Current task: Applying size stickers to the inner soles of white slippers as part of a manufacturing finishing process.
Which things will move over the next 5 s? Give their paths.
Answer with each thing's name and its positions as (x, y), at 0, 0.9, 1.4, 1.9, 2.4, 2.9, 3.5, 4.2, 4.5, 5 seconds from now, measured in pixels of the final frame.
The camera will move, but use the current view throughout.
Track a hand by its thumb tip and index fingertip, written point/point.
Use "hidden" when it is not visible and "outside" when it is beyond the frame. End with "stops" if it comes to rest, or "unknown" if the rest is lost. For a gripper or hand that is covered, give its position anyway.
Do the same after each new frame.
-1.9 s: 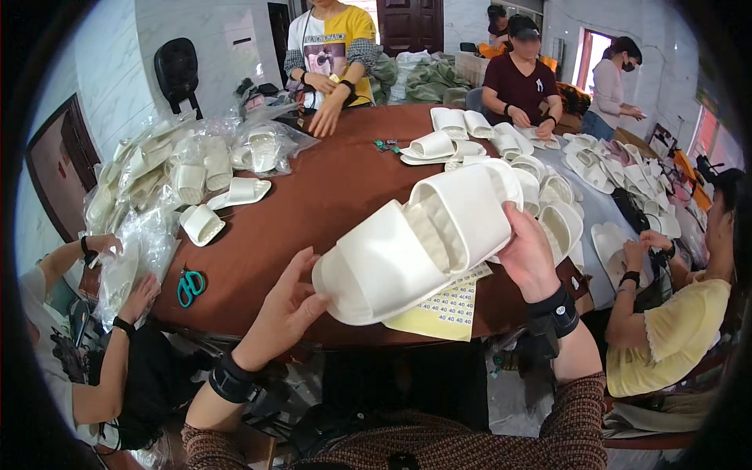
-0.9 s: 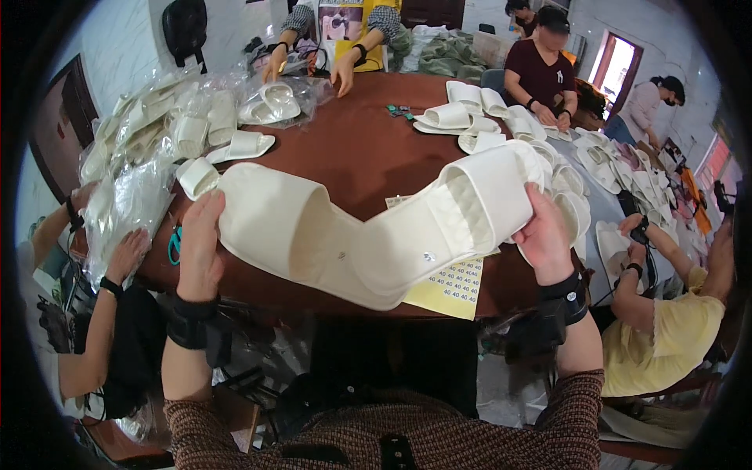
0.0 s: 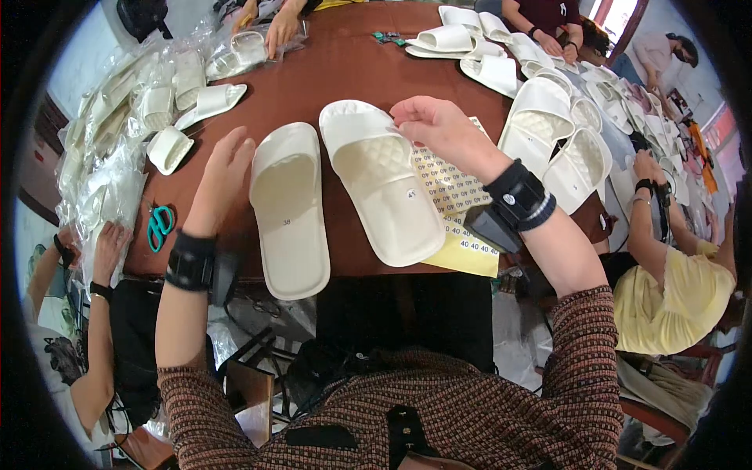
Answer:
round size 41 sticker: (410, 195) (408, 192) (406, 193) (403, 185) (385, 205) hidden hidden hidden hidden hidden
left hand: (246, 145)/(247, 138) (380, 270)/(389, 238) (380, 269)/(388, 239) (379, 267)/(389, 238) (380, 266)/(390, 237) (379, 265)/(391, 237) (379, 265)/(392, 236) (382, 265)/(388, 223) stops
right hand: (400, 127)/(391, 116) (417, 190)/(399, 174) (416, 192)/(395, 176) (416, 189)/(397, 172) (391, 201)/(377, 190) (389, 197)/(378, 187) (390, 192)/(380, 180) (393, 191)/(380, 177) (403, 184)/(390, 175) (387, 182)/(367, 171)

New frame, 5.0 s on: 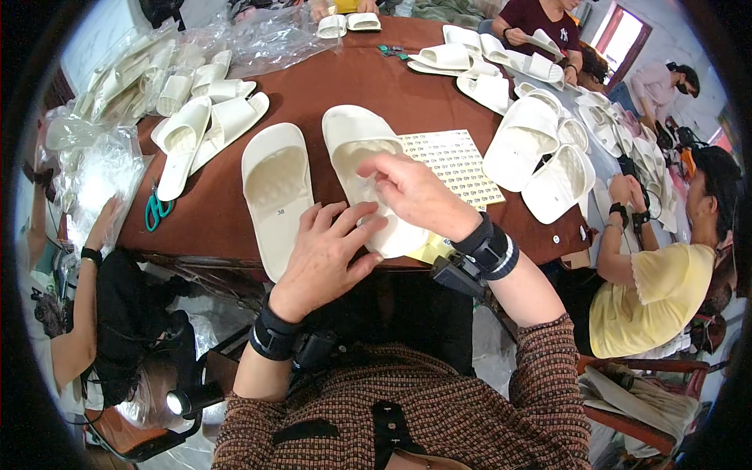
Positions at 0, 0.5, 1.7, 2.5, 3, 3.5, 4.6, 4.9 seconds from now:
round size 41 sticker: hidden hidden hidden (554, 287) (566, 291) (578, 300) hidden hidden
left hand: (373, 257)/(381, 221) (369, 258)/(381, 223) (359, 256)/(371, 216) (346, 246)/(363, 212) (344, 244)/(356, 210) (339, 238)/(356, 205) (366, 255)/(385, 218) (390, 261)/(412, 223)
right hand: (383, 181)/(365, 170) (444, 205)/(435, 197) (498, 301)/(494, 295) (554, 286)/(554, 279) (567, 291)/(569, 281) (580, 300)/(582, 291) (474, 249)/(474, 237) (441, 268)/(445, 235)

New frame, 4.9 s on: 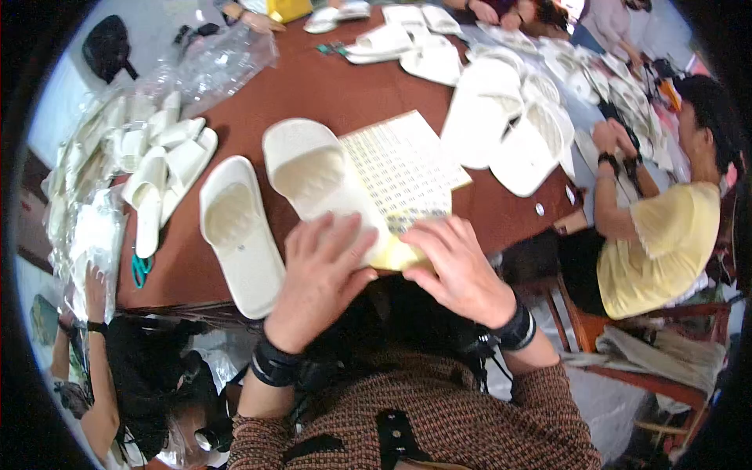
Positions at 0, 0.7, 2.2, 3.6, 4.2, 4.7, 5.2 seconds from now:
round size 40 sticker: hidden hidden hidden (429, 227) (425, 225) (422, 217) (540, 231)
left hand: (362, 274)/(373, 232) (369, 266)/(387, 235) (395, 264)/(402, 240) (366, 266)/(394, 240) (362, 265)/(391, 241) (356, 260)/(387, 237) (332, 248)/(361, 228)
right hand: (416, 271)/(410, 237) (455, 245)/(447, 235) (458, 221)/(446, 209) (438, 229)/(421, 218) (435, 231)/(421, 218) (427, 221)/(419, 209) (549, 220)/(540, 210)

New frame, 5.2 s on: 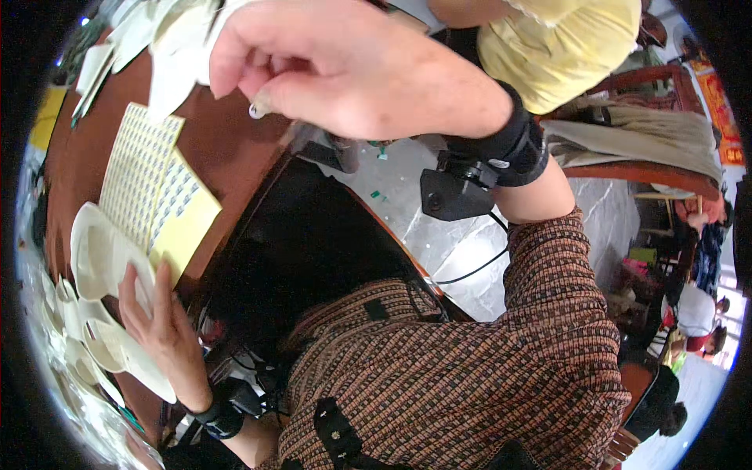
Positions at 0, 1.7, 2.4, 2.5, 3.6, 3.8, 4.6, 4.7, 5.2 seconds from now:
round size 40 sticker: (256, 112) (131, 211) (133, 264) (133, 265) (143, 246) (142, 246) (142, 249) stops
left hand: (163, 296)/(160, 261) (172, 295)/(153, 271) (186, 295)/(168, 286) (186, 295)/(168, 285) (190, 291)/(169, 282) (188, 292)/(169, 283) (185, 296)/(166, 285) (185, 301)/(165, 292) (156, 388)/(161, 383)
right hand: (252, 87)/(232, 88) (132, 210)/(114, 210) (126, 258)/(122, 261) (128, 257)/(123, 261) (133, 240)/(124, 237) (133, 241)/(125, 237) (126, 242)/(124, 232) (124, 241)/(123, 232) (101, 224)/(94, 205)

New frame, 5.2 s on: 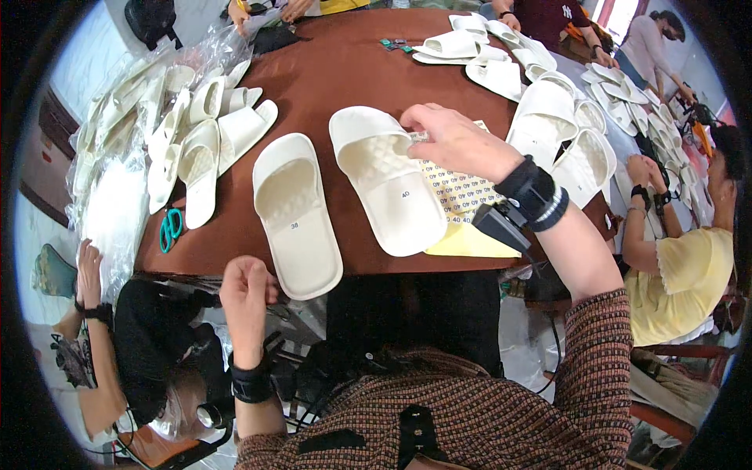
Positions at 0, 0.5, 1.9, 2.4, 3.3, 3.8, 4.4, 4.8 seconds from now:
white slipper, size 38: (295, 214) (305, 217) (368, 61) (435, 138) (469, 87) (459, 53) (500, 95) (508, 129)
white slipper, larger size: (387, 179) (387, 190) (497, 178) (565, 190) (564, 187) (589, 138) (597, 147) (582, 144)
round size 40 sticker: (405, 194) (400, 207) (516, 178) (613, 192) hidden hidden hidden hidden
left hand: (260, 261)/(264, 264) (297, 270)/(310, 265) (427, 177)/(419, 162) (491, 172)/(472, 133) (468, 130)/(478, 142) (445, 101)/(455, 107) (486, 133)/(482, 126) (424, 130)/(421, 104)
right hand: (410, 146)/(409, 126) (377, 155)/(367, 120) (565, 181)/(539, 176) (591, 237)/(594, 210) (594, 221)/(595, 205) (605, 212)/(602, 199) (608, 227)/(601, 207) (591, 220)/(580, 203)

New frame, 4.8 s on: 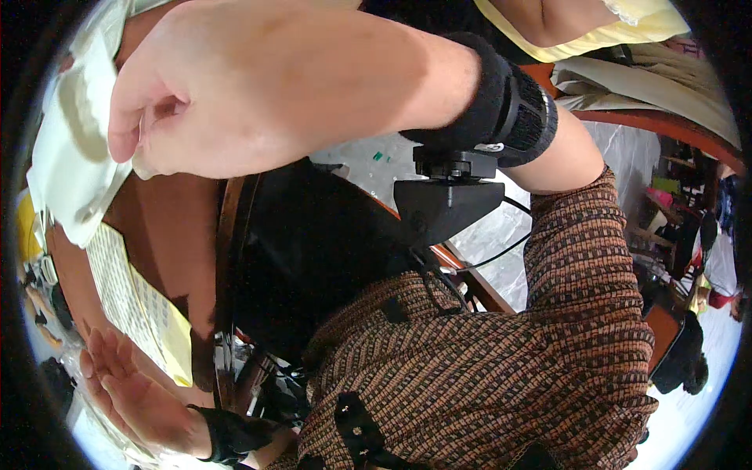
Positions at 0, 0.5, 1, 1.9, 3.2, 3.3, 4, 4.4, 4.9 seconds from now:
white slipper, larger size: (82, 100) (102, 117) (127, 99) stops
left hand: (100, 378)/(82, 342) (141, 400)/(128, 372) outside/(126, 456) unknown
right hand: (149, 149)/(135, 149) (178, 197)/(179, 173) (222, 282)/(154, 425) unknown

